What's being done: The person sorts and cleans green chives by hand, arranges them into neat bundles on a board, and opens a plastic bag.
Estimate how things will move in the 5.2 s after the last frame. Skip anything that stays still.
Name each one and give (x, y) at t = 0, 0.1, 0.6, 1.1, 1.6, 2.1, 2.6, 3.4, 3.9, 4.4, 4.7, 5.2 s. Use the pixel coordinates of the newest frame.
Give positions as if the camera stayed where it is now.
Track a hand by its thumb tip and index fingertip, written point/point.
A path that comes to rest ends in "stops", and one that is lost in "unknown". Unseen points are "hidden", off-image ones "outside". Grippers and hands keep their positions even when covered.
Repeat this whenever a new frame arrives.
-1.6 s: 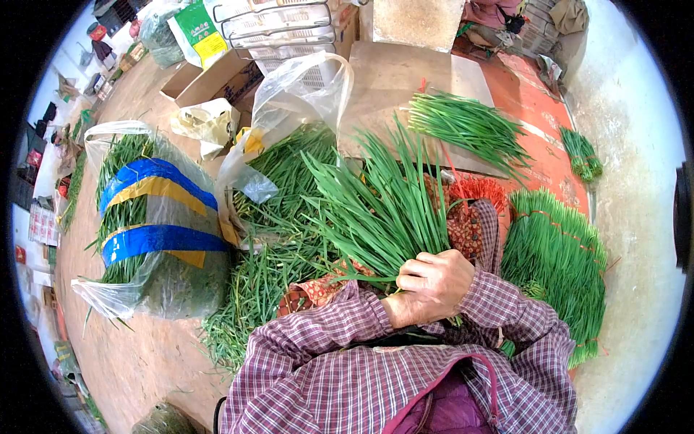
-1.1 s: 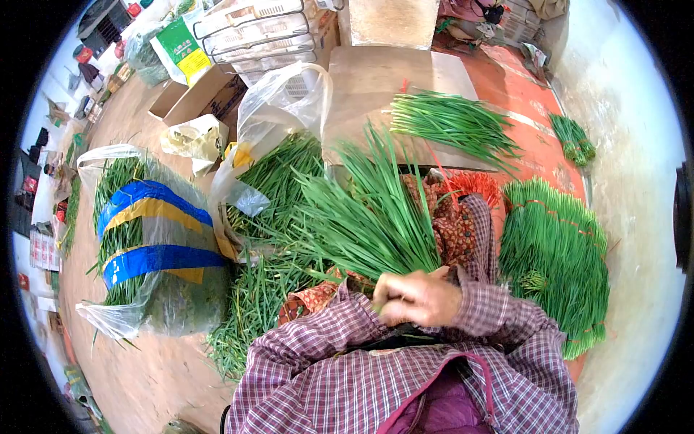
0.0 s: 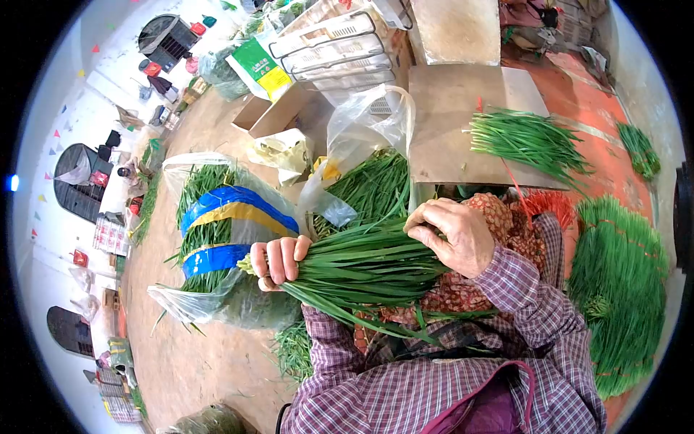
bunch of green chives: (352, 271) (352, 270) (355, 267) (358, 260) (354, 257) (344, 255) (345, 255) (346, 249) (356, 260) (367, 270) (344, 259) (372, 247)
left hand: (267, 287)/(261, 275) (266, 285)/(260, 273) (273, 281)/(266, 269) (285, 262)/(285, 253) (270, 243)/(270, 237) (261, 244)/(262, 239) (268, 244)/(267, 234) (302, 231)/(297, 218) (311, 237)/(307, 225) (333, 248)/(321, 235) (266, 267)/(259, 256) (352, 217)/(352, 191)
right hand: (415, 233)/(418, 226) (415, 229)/(418, 222) (398, 227)/(400, 218) (409, 195)/(412, 186) (466, 129)/(468, 121) (394, 238)/(398, 226) (376, 229)/(382, 220) (393, 216)/(397, 207) (361, 234)/(368, 234) (356, 235)/(376, 227) (410, 192)/(420, 194) (381, 206)/(384, 208)

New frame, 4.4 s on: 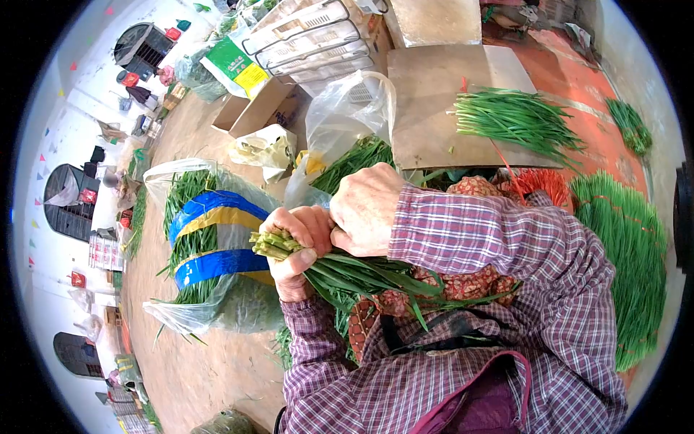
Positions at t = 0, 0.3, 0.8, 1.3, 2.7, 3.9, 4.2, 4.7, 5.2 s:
bunch of green chives: (352, 273) (328, 263) (357, 247) (354, 260) (334, 246) (345, 244) (345, 236) (306, 210) (287, 207)
left hand: (314, 254)/(301, 240) (246, 280)/(239, 268) (333, 217)/(331, 189) (301, 227)/(292, 211) (228, 250)/(222, 238) (257, 226)/(259, 215) (259, 208)/(262, 200) (198, 187)/(200, 178) (197, 170)/(200, 168)
right hand: (339, 235)/(361, 224) (395, 183)/(406, 184) (363, 202)/(367, 204) (347, 236)/(360, 243) (393, 233)/(392, 215) (378, 148)/(361, 152) (353, 148)/(343, 147) (384, 183)/(388, 189) (367, 191)/(373, 186)

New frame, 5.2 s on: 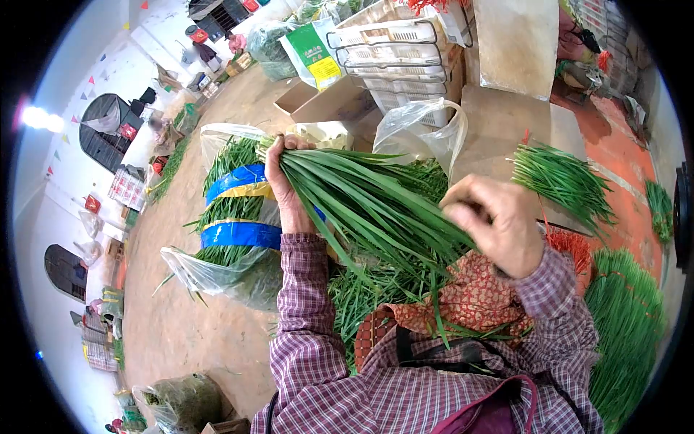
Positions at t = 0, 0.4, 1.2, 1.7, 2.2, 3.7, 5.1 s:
bunch of green chives: (358, 201) (363, 199) (375, 197) (378, 195) (381, 194) (394, 190) (417, 165)
left hand: (281, 139)/(285, 138) (290, 134)/(294, 135) (291, 133)/(295, 138) (294, 130)/(298, 137) (300, 128)/(305, 134) (320, 125)/(320, 126) (428, 102)/(423, 91)
right hand: (450, 208)/(454, 205) (415, 230)/(426, 219) (437, 241)/(444, 231) (450, 228)/(459, 214) (440, 229)/(447, 220) (470, 222)/(474, 217) (463, 229)/(489, 137)

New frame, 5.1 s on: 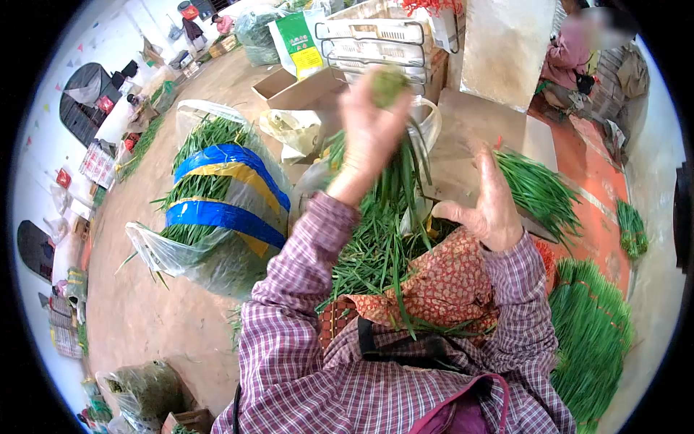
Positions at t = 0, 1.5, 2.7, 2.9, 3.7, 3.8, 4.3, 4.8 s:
bunch of green chives: (390, 152) (522, 176) (531, 173) stops
stack of trimmed green chives: (538, 193) (527, 186) (532, 180) stops
left hand: (409, 94)/(405, 82) (469, 127)/(465, 129) (497, 192)/(511, 151) (499, 192)/(513, 148) (495, 180)/(501, 148) stops
right hand: (431, 216)/(464, 132) (533, 186)/(534, 151) (523, 148)/(527, 146) (514, 151)/(521, 148) (570, 170)/(562, 174) (537, 210)/(531, 206) (551, 172)/(553, 178) (548, 176)/(553, 179)

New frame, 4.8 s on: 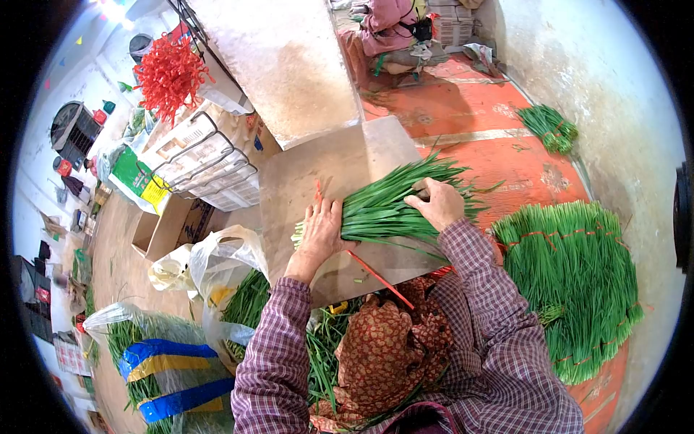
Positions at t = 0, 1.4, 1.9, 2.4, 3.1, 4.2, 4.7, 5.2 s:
left hand: (351, 244)/(340, 202) (349, 245)/(340, 205) (349, 245)/(342, 203) (353, 243)/(341, 204) (350, 245)/(351, 194) (351, 252)/(362, 216) (351, 254)/(364, 223) (352, 252)/(363, 228)
right hand: (409, 197)/(420, 192) (431, 178)/(432, 174) (421, 179)/(426, 178) (417, 211)/(410, 221) (409, 233)/(405, 221) (431, 199)/(429, 194) (402, 202)/(397, 197) (400, 192)/(401, 188)

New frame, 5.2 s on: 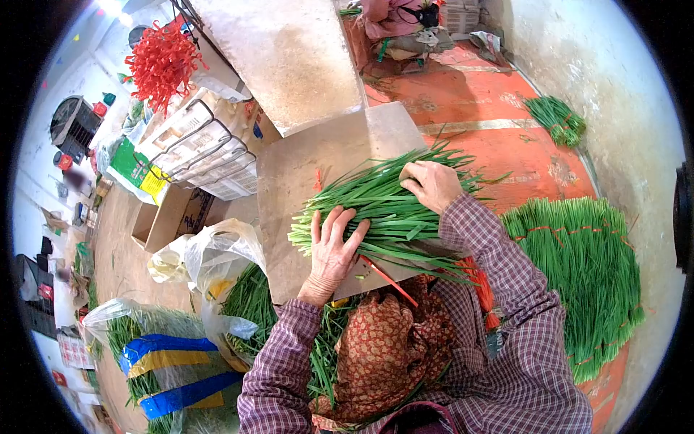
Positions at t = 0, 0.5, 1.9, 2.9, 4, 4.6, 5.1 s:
left hand: (353, 246)/(365, 221) (356, 249)/(364, 218) (356, 249)/(363, 218) (353, 218)/(344, 198) (270, 316)/(279, 306) (224, 274)/(233, 265) (272, 279)/(265, 273)
right hand: (405, 183)/(406, 179) (419, 154)/(420, 148) (416, 169)/(420, 163) (372, 172)/(363, 170) (358, 252)/(350, 239) (227, 292)/(242, 281) (214, 192)/(218, 186)

